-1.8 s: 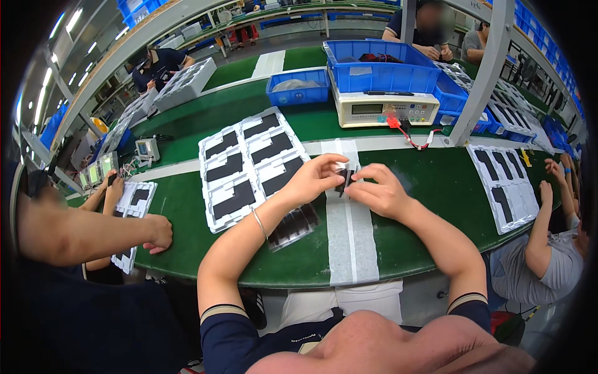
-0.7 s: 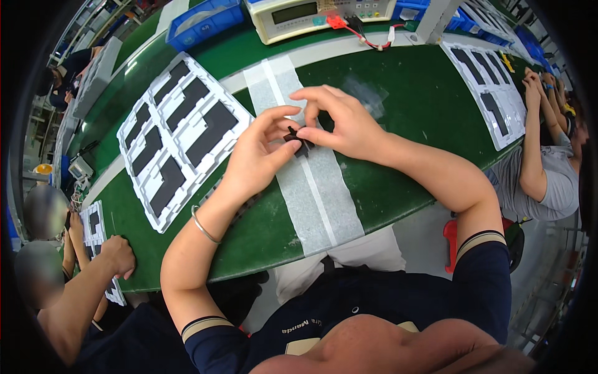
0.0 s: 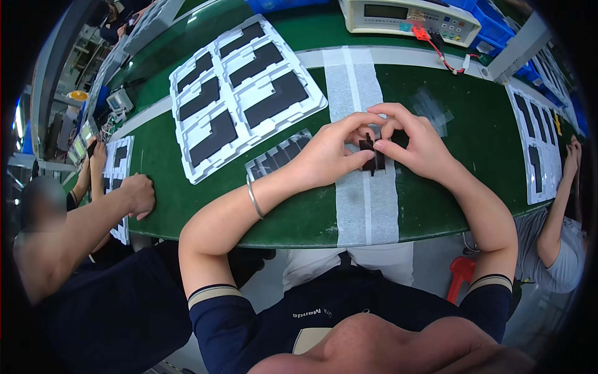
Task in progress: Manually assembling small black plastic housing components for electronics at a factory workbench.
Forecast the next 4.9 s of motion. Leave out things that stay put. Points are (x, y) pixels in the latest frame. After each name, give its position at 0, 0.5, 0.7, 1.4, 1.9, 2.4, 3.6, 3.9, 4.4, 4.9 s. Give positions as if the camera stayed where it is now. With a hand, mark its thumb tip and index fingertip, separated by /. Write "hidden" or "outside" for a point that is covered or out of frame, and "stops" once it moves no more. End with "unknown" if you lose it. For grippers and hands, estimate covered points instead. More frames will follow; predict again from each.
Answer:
small black tabbed adhesive piece: (371, 154) (376, 154) (362, 155) (354, 152) stops
clear backing film strip: (378, 150) (400, 144) (422, 118) hidden hidden hidden hidden hidden hidden hidden
left hand: (367, 156)/(380, 122) (368, 155)/(378, 123) (351, 155)/(365, 128) (194, 110)/(190, 95) (196, 109)/(189, 90) (196, 113)/(193, 100) unknown
right hand: (379, 144)/(373, 112) (404, 127)/(390, 93) (425, 101)/(416, 72) (398, 134)/(392, 122) (398, 137)/(392, 127) (396, 136)/(389, 126) (374, 129)/(369, 123) (373, 132)/(369, 123) (374, 136)/(371, 129) (376, 138)/(373, 132)

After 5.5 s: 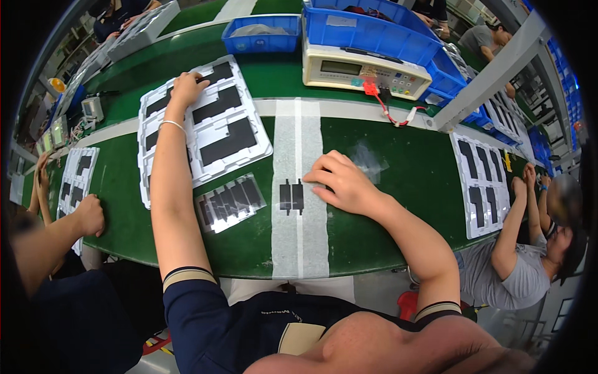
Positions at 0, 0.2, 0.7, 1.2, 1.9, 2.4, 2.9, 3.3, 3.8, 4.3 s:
black L-shaped component: (217, 74) (215, 70) (247, 109) (282, 183) (281, 221) (285, 218) (284, 199) (284, 192) (353, 147) (336, 165)
left hand: (207, 83)/(200, 77) (204, 79)/(197, 73) (233, 118)/(237, 120) (260, 189)/(264, 191) (263, 218)/(261, 220) (267, 217)/(265, 219) (263, 205)/(267, 204) (263, 199)/(267, 199) (271, 203)/(281, 191) (275, 223)/(290, 204)
right hand: (318, 191)/(311, 181) (316, 191)/(310, 181) (329, 151)/(324, 143) (302, 179)/(313, 181) (300, 202)/(310, 202) (309, 198)/(305, 187) (309, 193)/(305, 163) (307, 196)/(307, 162) (357, 157)/(359, 150) (352, 174)/(351, 169)

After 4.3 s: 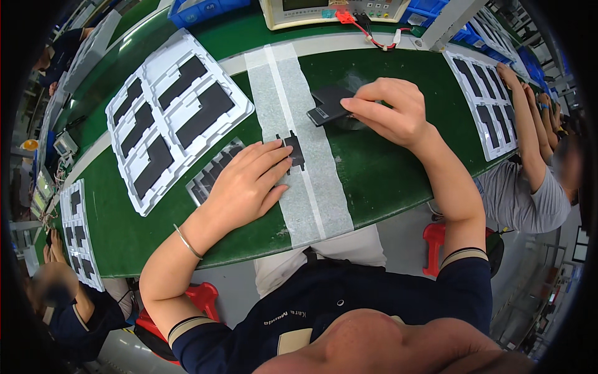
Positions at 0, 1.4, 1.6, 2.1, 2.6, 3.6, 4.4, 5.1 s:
black L-shaped component: (332, 103) (328, 130) stops
left hand: (280, 187)/(290, 161) (276, 187)/(286, 167) (278, 184)/(287, 164) (278, 183)/(288, 163) (271, 186)/(284, 165) (251, 183)/(271, 160) (265, 195)/(276, 171) (264, 182)/(281, 161)
right hand: (352, 109)/(351, 103) (474, 59)/(467, 68) (470, 56)/(464, 64) (468, 53)/(462, 65) (464, 54)/(459, 56) (469, 39)/(465, 50) (361, 176)/(385, 170) (415, 50)/(429, 75)

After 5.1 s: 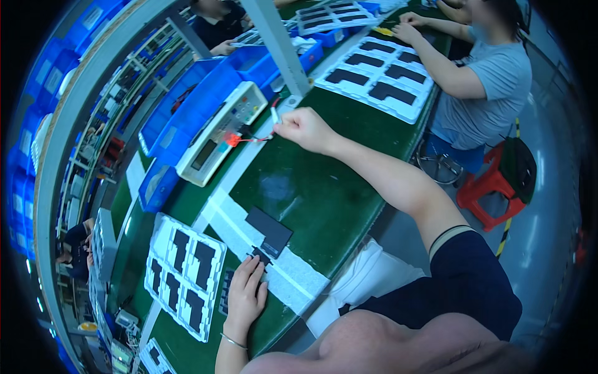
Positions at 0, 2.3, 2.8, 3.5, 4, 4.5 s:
left hand: (264, 285)/(263, 266) (248, 297)/(249, 283) (265, 286)/(264, 269) (268, 284)/(266, 266) (266, 287)/(266, 268) (264, 288)/(264, 271)
right hand: (276, 129)/(302, 132) (489, 87)/(487, 75) (486, 91)/(485, 76) (298, 83)/(311, 95) (302, 90)/(313, 95) (306, 87)/(315, 92)

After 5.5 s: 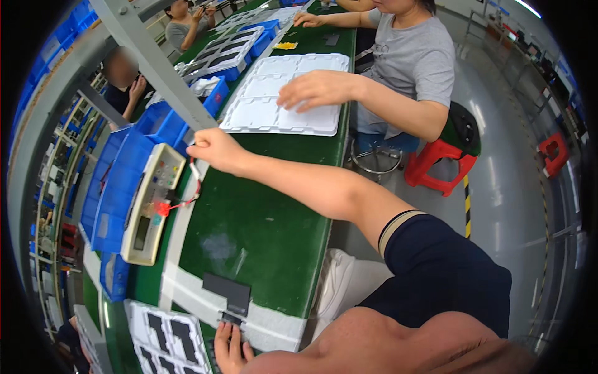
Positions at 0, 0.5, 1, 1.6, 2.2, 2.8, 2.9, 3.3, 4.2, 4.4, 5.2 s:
right hand: (187, 155)/(210, 152) (193, 206)/(207, 197) (199, 265)/(228, 243) outside outside/(305, 366) (283, 354)/(259, 334) (267, 356)/(240, 336) outside/(235, 361) (254, 227)/(270, 223) (298, 229)/(315, 229) (259, 245)/(283, 232)

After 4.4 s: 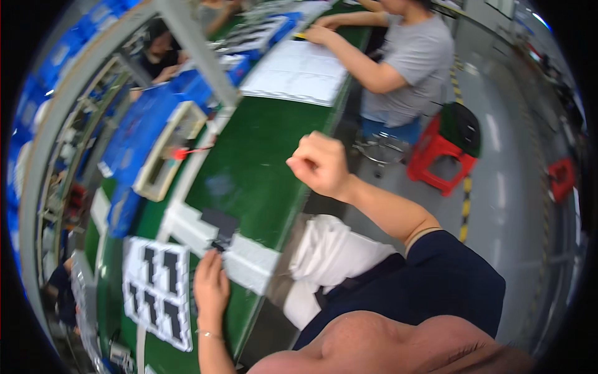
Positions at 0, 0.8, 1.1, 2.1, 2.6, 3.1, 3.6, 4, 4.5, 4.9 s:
right hand: (289, 160)/(303, 165) (259, 183)/(281, 176) (260, 184)/(282, 176) (273, 167)/(294, 170) (278, 168)/(298, 174) (257, 206)/(251, 198) (221, 200)/(179, 177) (208, 179)/(183, 159) (208, 121)/(200, 91) (263, 43)/(272, 25)

